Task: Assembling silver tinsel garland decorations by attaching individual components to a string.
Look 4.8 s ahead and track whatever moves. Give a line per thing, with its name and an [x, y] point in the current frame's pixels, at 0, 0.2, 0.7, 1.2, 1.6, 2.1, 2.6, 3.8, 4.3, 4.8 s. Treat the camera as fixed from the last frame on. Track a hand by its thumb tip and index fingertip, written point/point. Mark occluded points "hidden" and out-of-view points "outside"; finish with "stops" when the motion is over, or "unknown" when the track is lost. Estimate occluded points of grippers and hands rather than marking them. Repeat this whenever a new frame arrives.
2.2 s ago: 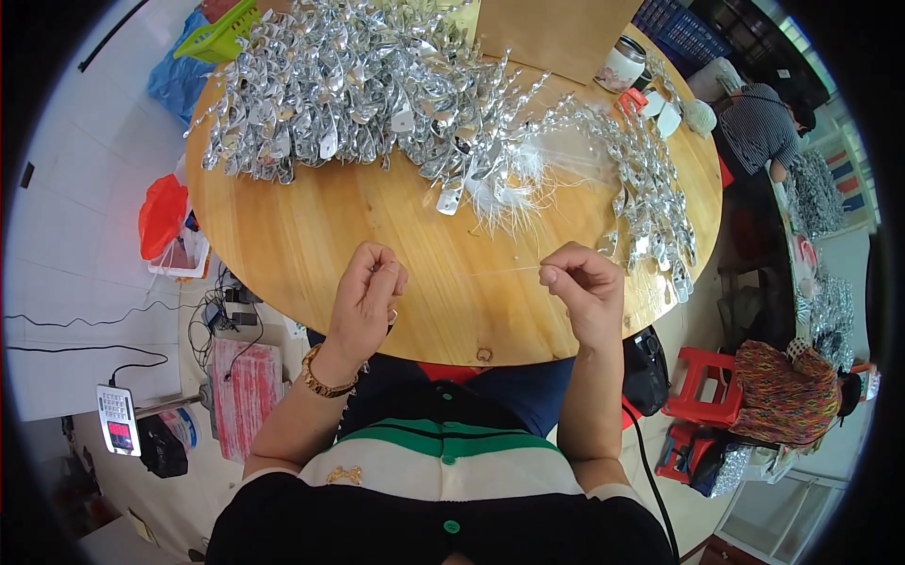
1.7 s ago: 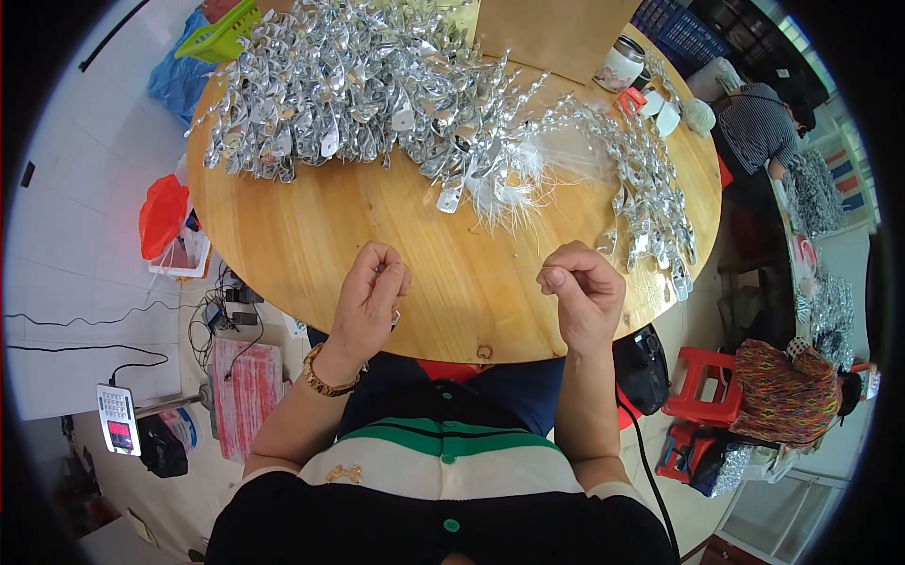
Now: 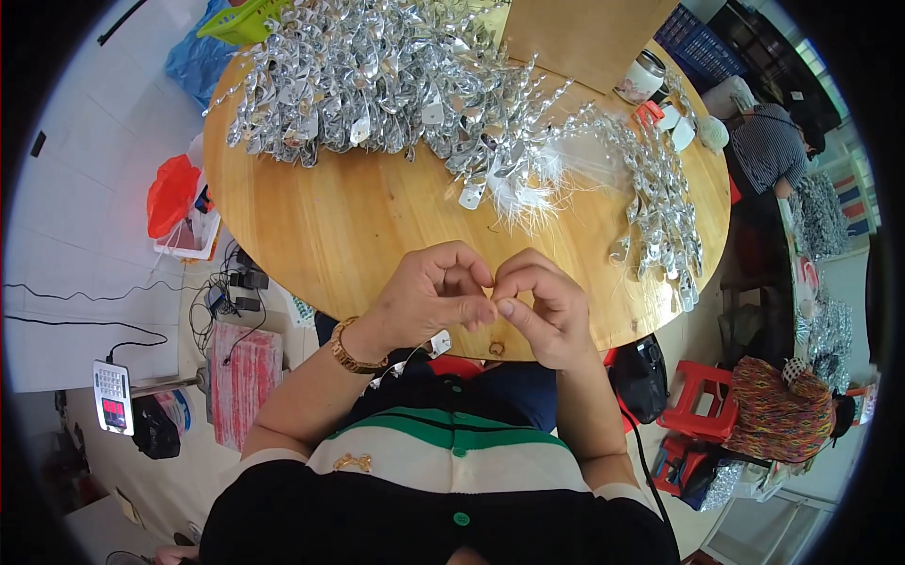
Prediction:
silver spiral strip: [428, 347] [440, 341] [410, 339] [385, 364] [397, 356] [413, 346] hidden hidden hidden hidden
silver spiral strip: [479, 179] [479, 179] [479, 179] [479, 179] [479, 179] [479, 179] [479, 179] [491, 152] [361, 224] [406, 304]
thin white string: [491, 294] [501, 286] [477, 270] [495, 284] [482, 293] [479, 280] [516, 299] hidden hidden hidden
left hand: [488, 309]/[485, 286] [493, 296]/[494, 288] [444, 261]/[461, 264] [478, 310]/[489, 298] [468, 294]/[470, 292] [475, 286]/[484, 281] [493, 303]/[493, 289] [417, 281]/[419, 273] [464, 343]/[500, 364] [413, 329]/[431, 309]
right hand: [497, 309]/[498, 302] [507, 286]/[508, 282] [519, 271]/[515, 273] [508, 266]/[498, 268] [499, 277]/[492, 272] [495, 285]/[487, 274] [444, 337]/[437, 319] [505, 146]/[503, 120] [444, 355]/[441, 330] [566, 240]/[562, 230]

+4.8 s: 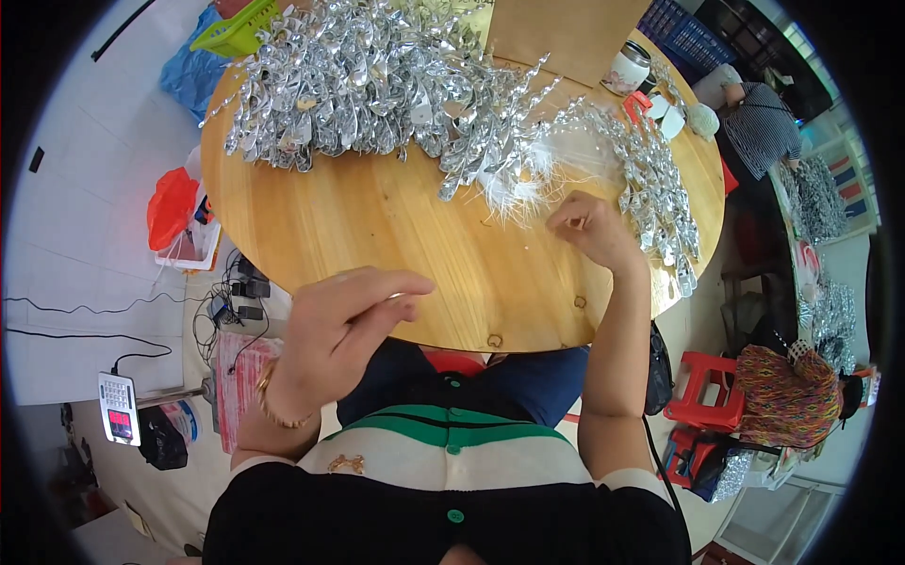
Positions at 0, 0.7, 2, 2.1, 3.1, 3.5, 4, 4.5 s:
silver spiral strip: [397, 297] [435, 300] [437, 286] [437, 283] [439, 279] [457, 286] [454, 306] [404, 323]
thin white string: hidden hidden [504, 239] [496, 265] [476, 275] [470, 274] [471, 283] [464, 277]
left hand: [405, 319]/[421, 298] [453, 293]/[465, 273] [449, 293]/[452, 262] [450, 290]/[451, 259] [450, 286]/[450, 259] [464, 301]/[464, 268] [456, 288]/[457, 272] [396, 274]/[390, 273]
right hand: [557, 230]/[553, 220] [543, 240]/[545, 238] [517, 245]/[518, 246] [504, 262]/[504, 260] [482, 278]/[485, 272] [473, 281]/[468, 260] [477, 285]/[468, 273] [508, 280]/[507, 275]

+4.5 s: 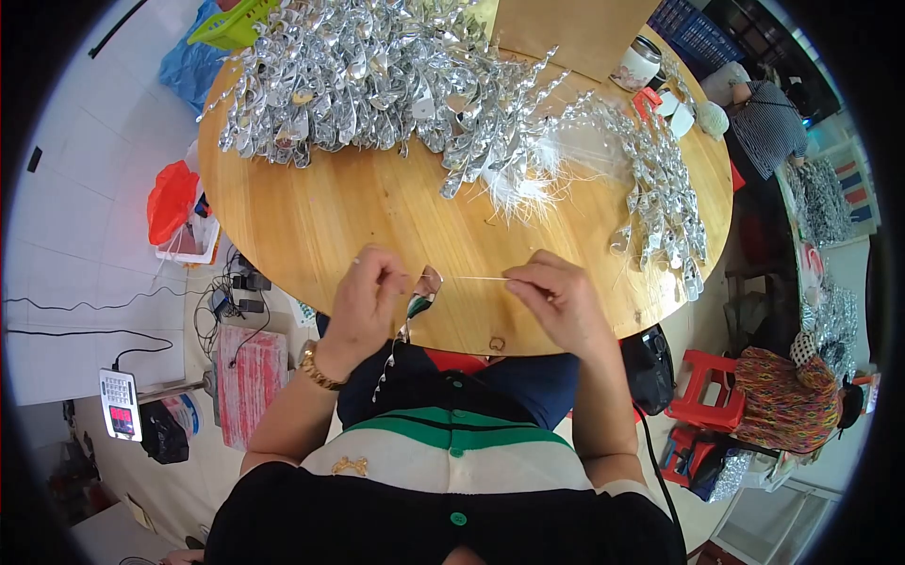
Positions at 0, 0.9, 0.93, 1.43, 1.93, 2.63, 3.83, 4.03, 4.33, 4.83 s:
silver spiral strip: [407, 325] [406, 331] [407, 331] [417, 346] [429, 362] hidden [412, 336] [412, 338] [412, 341] [412, 346]
thin white string: [470, 278] [507, 256] [507, 259] [502, 282] [501, 288] [510, 268] [442, 268] [495, 294] [483, 304] [490, 299]
left hand: [400, 274]/[394, 273] [420, 234]/[417, 269] [420, 235]/[418, 271] [473, 275]/[446, 266] [496, 277]/[472, 272] [492, 280]/[500, 277] [420, 243]/[445, 235] [459, 295]/[475, 278] [476, 335]/[488, 310] [469, 313]/[475, 304]
right hand: [515, 284]/[514, 277] [582, 261]/[578, 247] [584, 267]/[579, 251] [531, 289]/[531, 270] [479, 299]/[480, 291] [514, 280]/[514, 271] [500, 308]/[499, 306] [507, 301]/[505, 296] [510, 281]/[499, 288] [509, 285]/[500, 267]

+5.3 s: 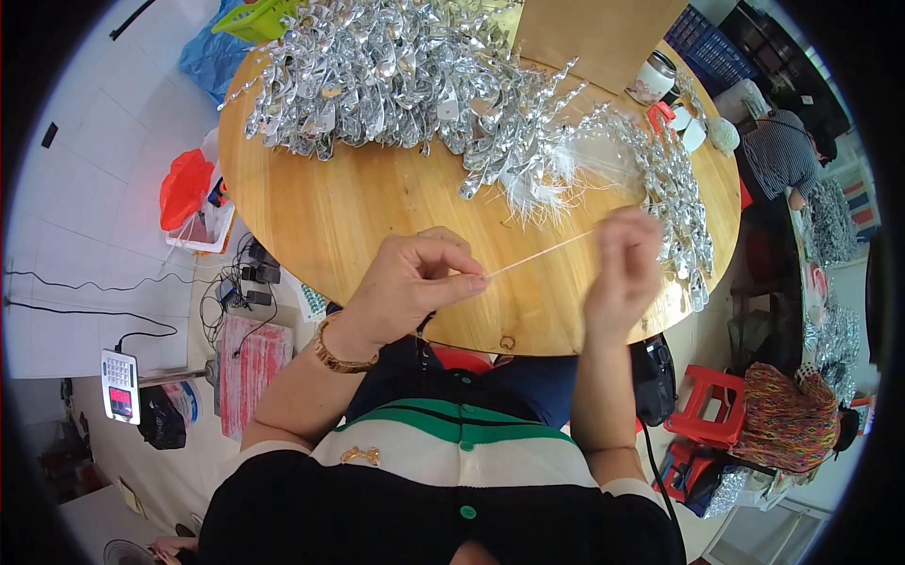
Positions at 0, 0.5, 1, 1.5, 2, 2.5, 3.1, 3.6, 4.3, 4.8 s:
silver spiral strip: [423, 333] [537, 237] [712, 230] hidden hidden hidden hidden hidden hidden hidden
silver spiral strip: hidden hidden hidden hidden [537, 178] [366, 271] [401, 295] [423, 272] [454, 265] [464, 267]
thin white string: [540, 253] [653, 226] hidden hidden hidden hidden hidden hidden hidden hidden
thin white string: hidden hidden hidden hidden hidden hidden [510, 219] [475, 282] [489, 262] [485, 257]
left hand: [475, 286]/[476, 280] [449, 258]/[446, 226] [435, 280]/[434, 254] [459, 300]/[459, 278] [433, 246]/[461, 256] [381, 221]/[404, 211] [438, 273]/[447, 266] [466, 270]/[466, 276] [467, 277]/[474, 246] [474, 287]/[481, 251]
right hand: [599, 234]/[597, 234] [616, 247]/[607, 239] [720, 214]/[730, 224] [580, 122]/[579, 113] [534, 226]/[533, 221] [533, 215]/[530, 209] [517, 226]/[521, 224] [491, 282]/[490, 271] [497, 266]/[498, 265] [497, 264]/[500, 265]

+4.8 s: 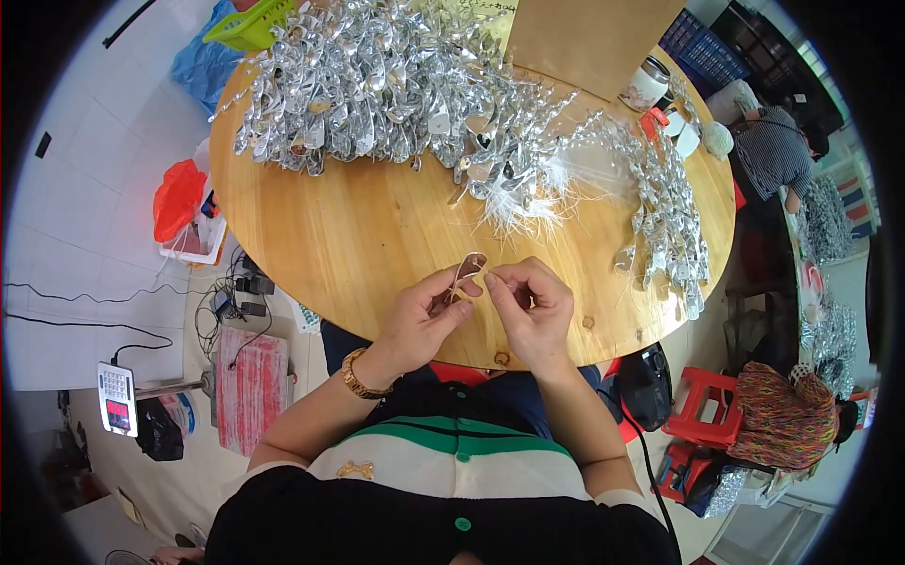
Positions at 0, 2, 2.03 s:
thin white string: [479, 274] [498, 272] [498, 273]
left hand: [469, 303]/[476, 266] [437, 270]/[438, 277] [440, 268]/[442, 274]
right hand: [491, 281]/[495, 281] [551, 278]/[550, 267] [548, 280]/[548, 269]

